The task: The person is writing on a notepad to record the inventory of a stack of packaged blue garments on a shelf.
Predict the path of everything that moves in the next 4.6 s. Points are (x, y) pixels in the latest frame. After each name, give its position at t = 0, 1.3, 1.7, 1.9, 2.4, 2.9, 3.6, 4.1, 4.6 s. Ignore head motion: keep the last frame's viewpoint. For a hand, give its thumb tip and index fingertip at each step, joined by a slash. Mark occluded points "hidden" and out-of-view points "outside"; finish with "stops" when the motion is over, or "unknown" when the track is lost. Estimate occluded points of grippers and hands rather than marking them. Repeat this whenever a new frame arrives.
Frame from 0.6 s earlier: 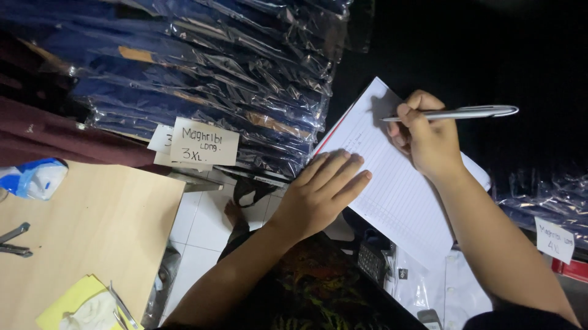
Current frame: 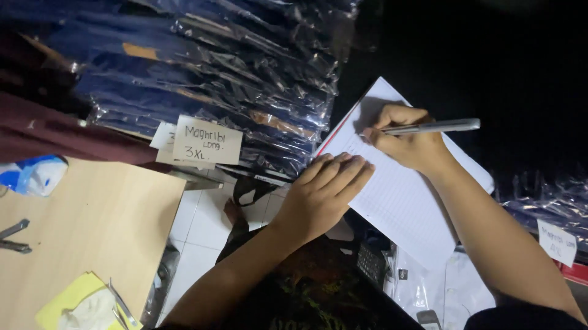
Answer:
silver pen: (423, 128) (417, 133) (424, 132) (421, 131) (418, 133) (421, 129) (422, 129) (450, 120) (435, 127)
right hand: (362, 133)/(368, 135) (356, 129)/(373, 141) (365, 128)/(379, 138) (364, 128)/(377, 138) (356, 130)/(372, 140) (365, 127)/(378, 137) (364, 127)/(377, 136) (387, 114)/(396, 128) (373, 128)/(381, 133)

